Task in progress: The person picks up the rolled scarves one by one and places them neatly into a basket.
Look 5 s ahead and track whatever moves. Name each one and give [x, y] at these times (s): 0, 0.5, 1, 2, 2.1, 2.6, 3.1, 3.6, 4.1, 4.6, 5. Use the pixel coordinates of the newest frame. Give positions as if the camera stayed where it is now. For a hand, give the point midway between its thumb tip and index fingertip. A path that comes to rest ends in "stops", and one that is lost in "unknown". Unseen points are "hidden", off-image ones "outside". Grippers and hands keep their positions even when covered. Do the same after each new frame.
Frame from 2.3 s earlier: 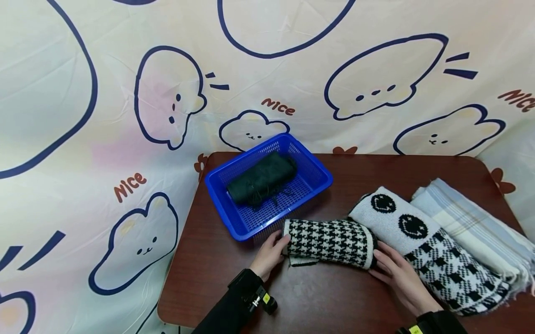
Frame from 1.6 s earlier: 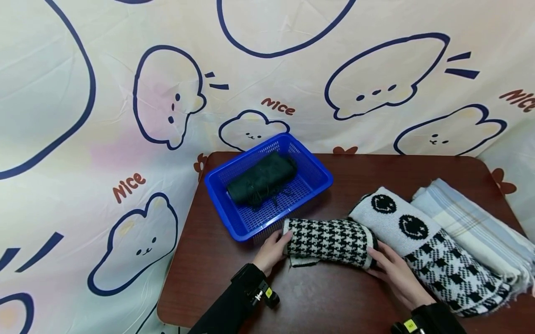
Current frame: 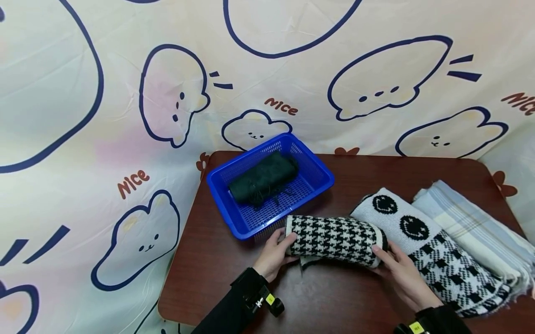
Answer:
black-and-white houndstooth rolled scarf: [335, 238] [334, 229] [326, 219] [309, 203] [309, 204] [305, 199] [300, 195] [295, 192] [290, 189] [288, 188] [287, 187]
left hand: [302, 230] [300, 222] [292, 216] [275, 206] [275, 206] [271, 203] [267, 200] [264, 198] [261, 198] stops
right hand: [384, 239] [384, 228] [381, 216] [360, 197] [359, 196] [355, 192] [350, 186] [345, 181] [340, 176] [335, 173] [332, 170]

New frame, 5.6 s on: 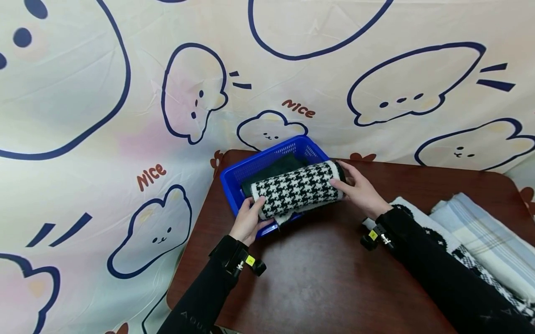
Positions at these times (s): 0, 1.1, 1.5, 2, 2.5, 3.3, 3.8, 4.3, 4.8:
left hand: [271, 196] [270, 198] [267, 199] [268, 201] [268, 201] [274, 208] stops
right hand: [344, 170] [337, 173] [334, 171] [329, 170] [326, 171] [323, 175] stops

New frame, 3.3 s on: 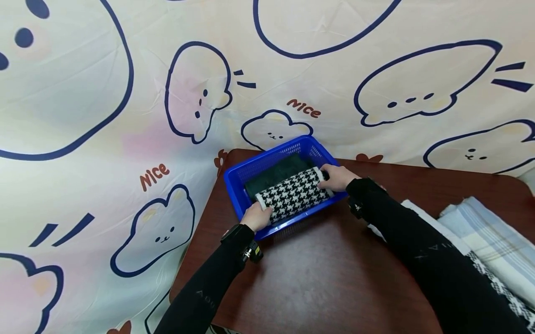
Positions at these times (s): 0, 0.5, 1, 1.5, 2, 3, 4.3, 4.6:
left hand: [277, 209] [276, 205] [275, 206] [276, 206] [269, 195] [284, 188] [316, 183] [324, 183]
right hand: [327, 176] [326, 176] [327, 179] [328, 179] [331, 177] [343, 173] [382, 179] [391, 183]

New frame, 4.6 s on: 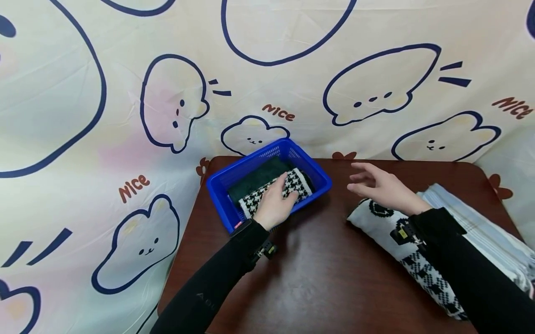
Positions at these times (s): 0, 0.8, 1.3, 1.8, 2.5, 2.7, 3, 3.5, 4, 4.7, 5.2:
left hand: [300, 180] [326, 182] [340, 183] [355, 186] [365, 188] [368, 188] [369, 189] [369, 189] [368, 189] [365, 191] [367, 193]
right hand: [359, 175] [392, 187] [414, 195] [440, 206] [473, 224] [486, 229] [499, 240] [516, 252] outside outside outside

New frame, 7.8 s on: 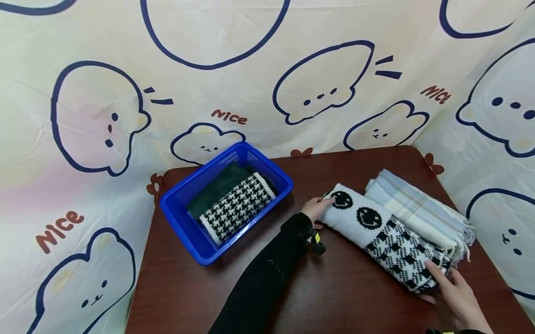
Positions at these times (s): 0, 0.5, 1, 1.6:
right hand: [446, 261] [443, 259] [439, 255] [437, 254]

